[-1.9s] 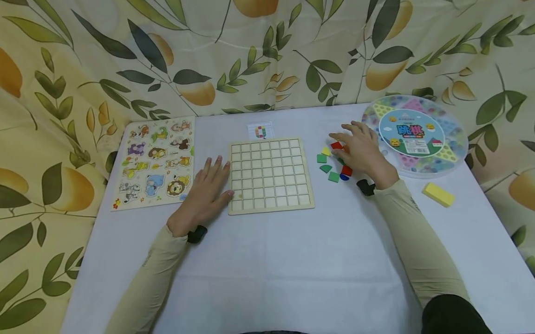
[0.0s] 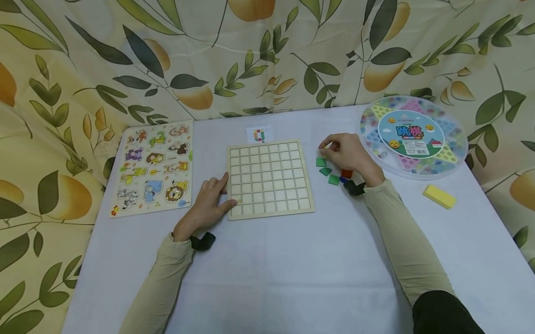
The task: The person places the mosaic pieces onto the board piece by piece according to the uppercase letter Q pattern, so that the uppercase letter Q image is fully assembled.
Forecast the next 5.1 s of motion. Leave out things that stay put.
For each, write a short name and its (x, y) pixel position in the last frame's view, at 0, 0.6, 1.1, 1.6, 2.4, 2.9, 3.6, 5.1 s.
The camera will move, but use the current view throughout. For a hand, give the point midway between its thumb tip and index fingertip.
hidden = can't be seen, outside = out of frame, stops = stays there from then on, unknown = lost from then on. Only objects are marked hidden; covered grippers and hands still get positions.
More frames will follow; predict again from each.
yellow quarter-circle mosaic tile: (322, 150) (318, 150) (292, 147) (275, 148) (264, 152) (256, 156) stops
right hand: (330, 150) (325, 148) (300, 144) (286, 146) (274, 153) (266, 156) (265, 157) (342, 140)

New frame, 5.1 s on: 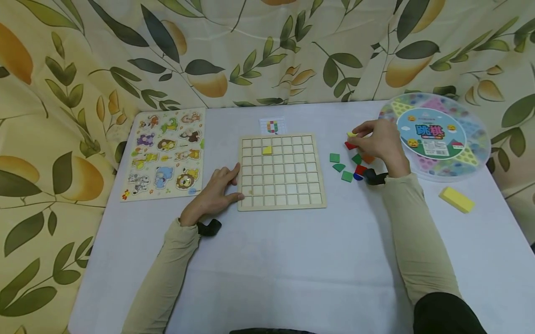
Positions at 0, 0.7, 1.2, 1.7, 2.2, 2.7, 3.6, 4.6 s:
red square mosaic tile: (349, 145) (348, 144) (346, 143) (326, 136) (299, 138) (281, 142) (276, 149) (277, 150)
right hand: (359, 137) (361, 147) (358, 146) (336, 132) (308, 137) (292, 142) (288, 148) (289, 149)

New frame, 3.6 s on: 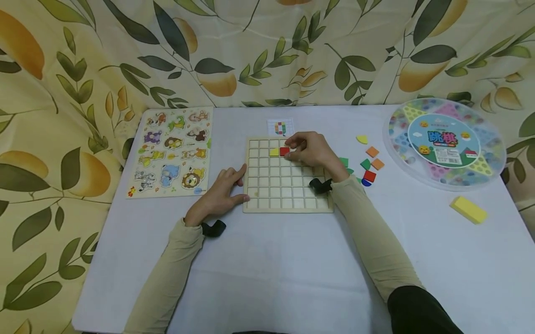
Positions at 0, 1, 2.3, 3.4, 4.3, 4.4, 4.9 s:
yellow quarter-circle mosaic tile: (362, 139) (362, 139) (362, 139) (357, 136) (314, 143) (310, 145) (299, 147)
right hand: (296, 150) (297, 151) (367, 128) (368, 133) (322, 143) (319, 145) (307, 149)

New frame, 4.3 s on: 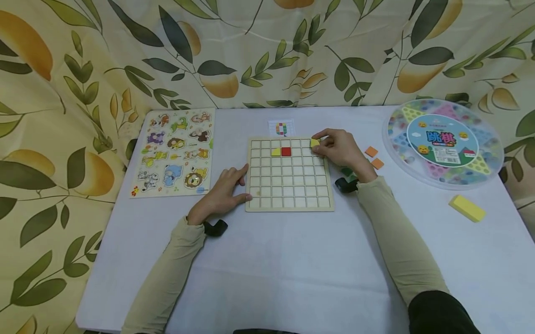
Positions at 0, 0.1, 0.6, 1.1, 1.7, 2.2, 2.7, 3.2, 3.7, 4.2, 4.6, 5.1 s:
yellow quarter-circle mosaic tile: (314, 143) (311, 145) (300, 148) (296, 151) stops
green square mosaic tile: (344, 161) (344, 161) (344, 161) (344, 161) (344, 161) (344, 161) (344, 161) (344, 161) (344, 161) (342, 161) (336, 152) (314, 152)
right hand: (322, 143) (319, 145) (307, 149) (306, 151) (304, 151) (326, 141) (366, 147) (373, 153) (363, 154) (351, 160) (344, 150) (325, 153)

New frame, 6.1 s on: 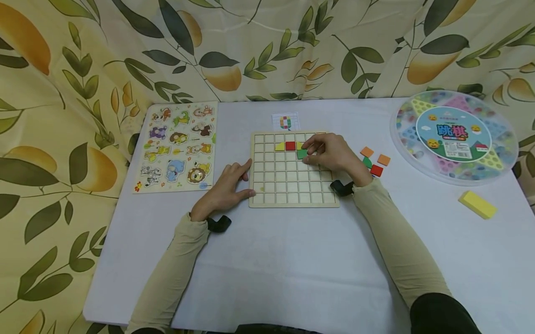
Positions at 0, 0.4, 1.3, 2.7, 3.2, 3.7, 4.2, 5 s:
green square mosaic tile: (362, 176) (362, 176) (362, 176) (356, 170) (332, 158) (310, 159) (304, 165) (302, 165)
right hand: (314, 154) (314, 155) (351, 151) (368, 167) (342, 158) (322, 160) (315, 166) (315, 165)

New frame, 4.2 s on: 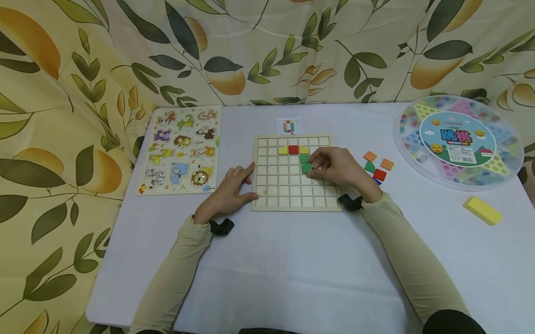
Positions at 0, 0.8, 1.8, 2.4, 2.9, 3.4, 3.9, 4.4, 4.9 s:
orange square mosaic tile: (369, 157) (369, 157) (370, 157) (368, 156) (358, 150) (336, 149) (310, 148) (288, 156) (284, 159)
right hand: (318, 169) (317, 169) (381, 154) (382, 158) (372, 151) (344, 148) (321, 149) (299, 156) (295, 159)

